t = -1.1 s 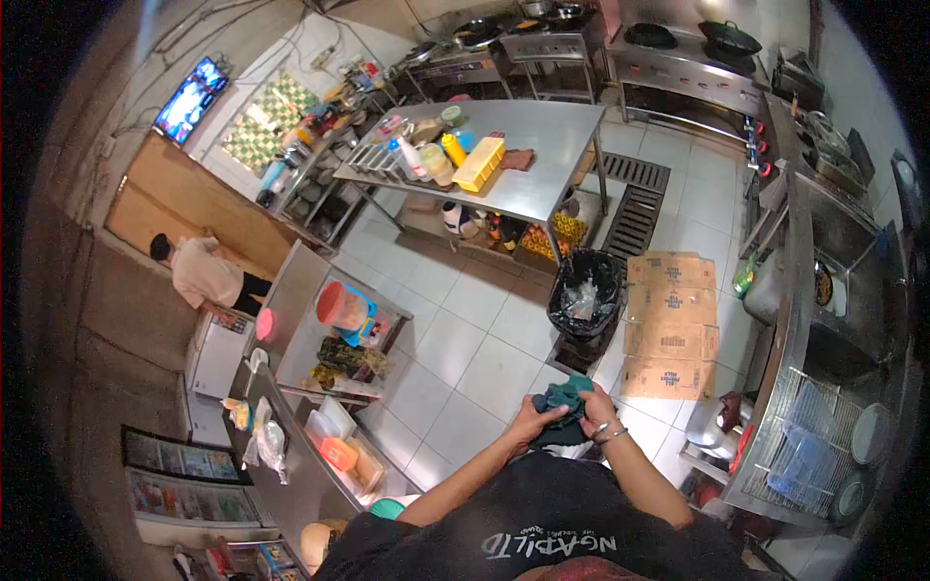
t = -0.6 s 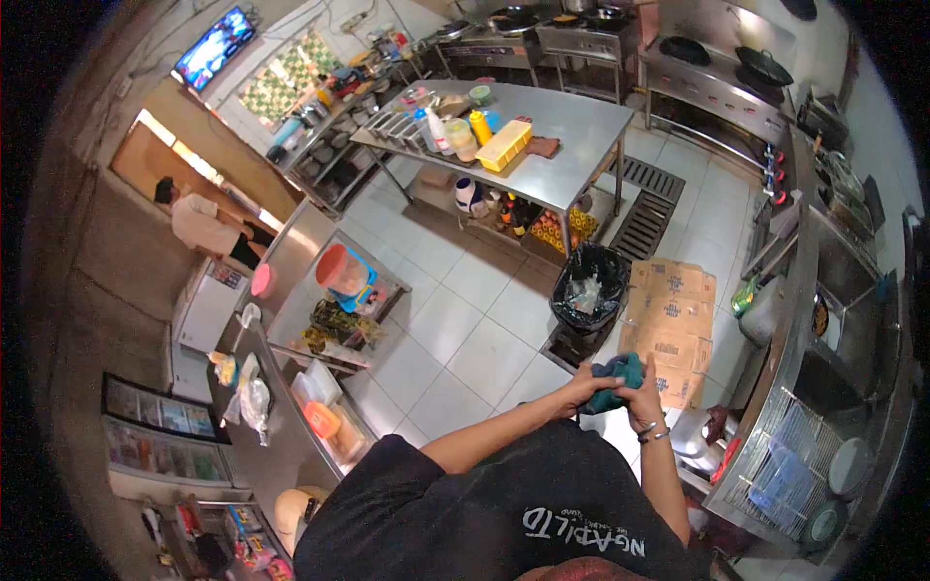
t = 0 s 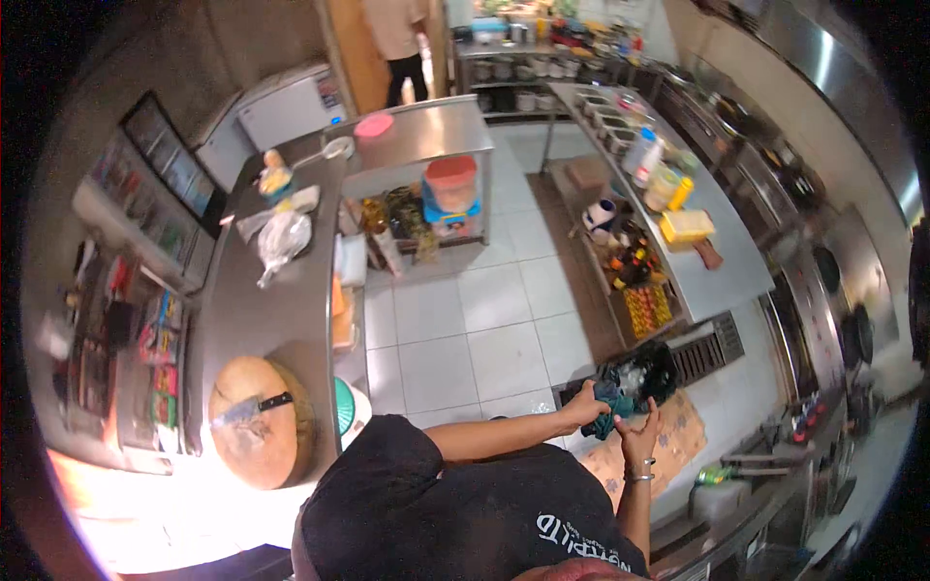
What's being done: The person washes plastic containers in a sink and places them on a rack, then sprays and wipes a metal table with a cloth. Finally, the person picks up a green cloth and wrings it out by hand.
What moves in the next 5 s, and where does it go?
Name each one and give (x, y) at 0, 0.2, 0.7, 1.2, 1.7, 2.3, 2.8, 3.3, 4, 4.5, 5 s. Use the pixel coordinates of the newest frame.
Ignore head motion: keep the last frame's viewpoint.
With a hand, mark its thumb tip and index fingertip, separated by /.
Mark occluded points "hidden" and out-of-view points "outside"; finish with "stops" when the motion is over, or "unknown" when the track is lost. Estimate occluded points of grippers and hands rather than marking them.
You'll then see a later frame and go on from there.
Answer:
dark green cloth: (609, 405) (582, 364) (533, 368) (545, 379) (544, 386) (552, 381) (552, 367) (551, 376) stops
left hand: (610, 405)/(600, 389) (586, 368)/(575, 350) (536, 369)/(533, 346) (552, 371)/(546, 359) (555, 377)/(547, 366) (549, 373)/(545, 352) (543, 370)/(542, 348) (555, 381)/(550, 367) (561, 380)/(554, 367) (557, 384)/(554, 360) (553, 381)/(557, 360)
right hand: (616, 416)/(651, 395) (581, 386)/(594, 365) (544, 373)/(556, 368) (558, 383)/(562, 383) (562, 381)/(566, 385) (575, 386)/(582, 381) (588, 380)/(590, 373) (564, 376)/(577, 352) (549, 391)/(581, 352) (547, 390)/(576, 351) (568, 381)/(583, 351)

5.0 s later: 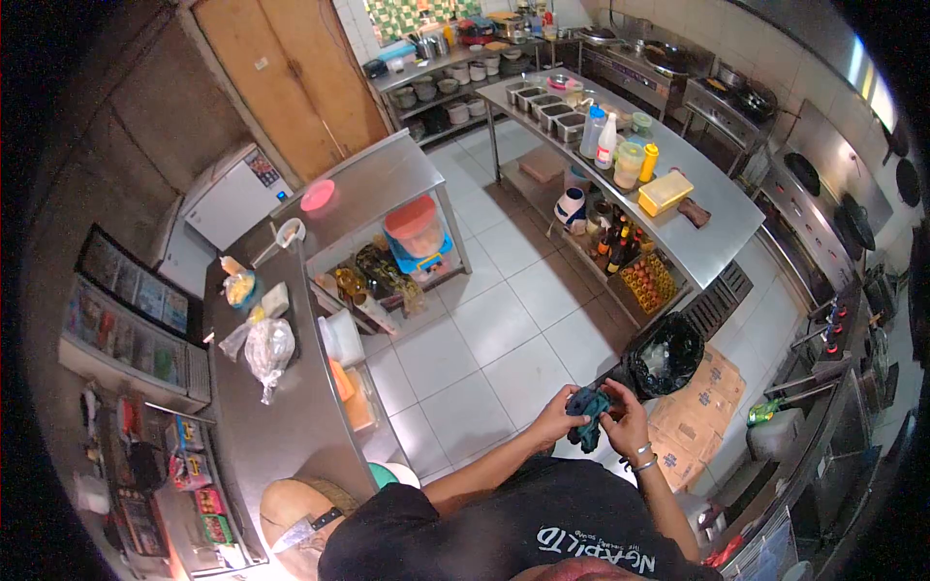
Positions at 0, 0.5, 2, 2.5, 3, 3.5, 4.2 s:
dark green cloth: (586, 413) (588, 416) (593, 419) (583, 407) (600, 401) (671, 410) (807, 466)
left hand: (589, 414)/(586, 391) (595, 428)/(595, 398) (570, 419)/(591, 411) (559, 391)/(576, 385) (571, 383)/(585, 371) (627, 407)/(640, 386) (792, 464)/(797, 454)
right hand: (604, 411)/(610, 378) (600, 415)/(609, 383) (612, 407)/(615, 379) (600, 421)/(607, 409) (618, 419)/(634, 413) (696, 421)/(711, 406) (820, 477)/(825, 475)

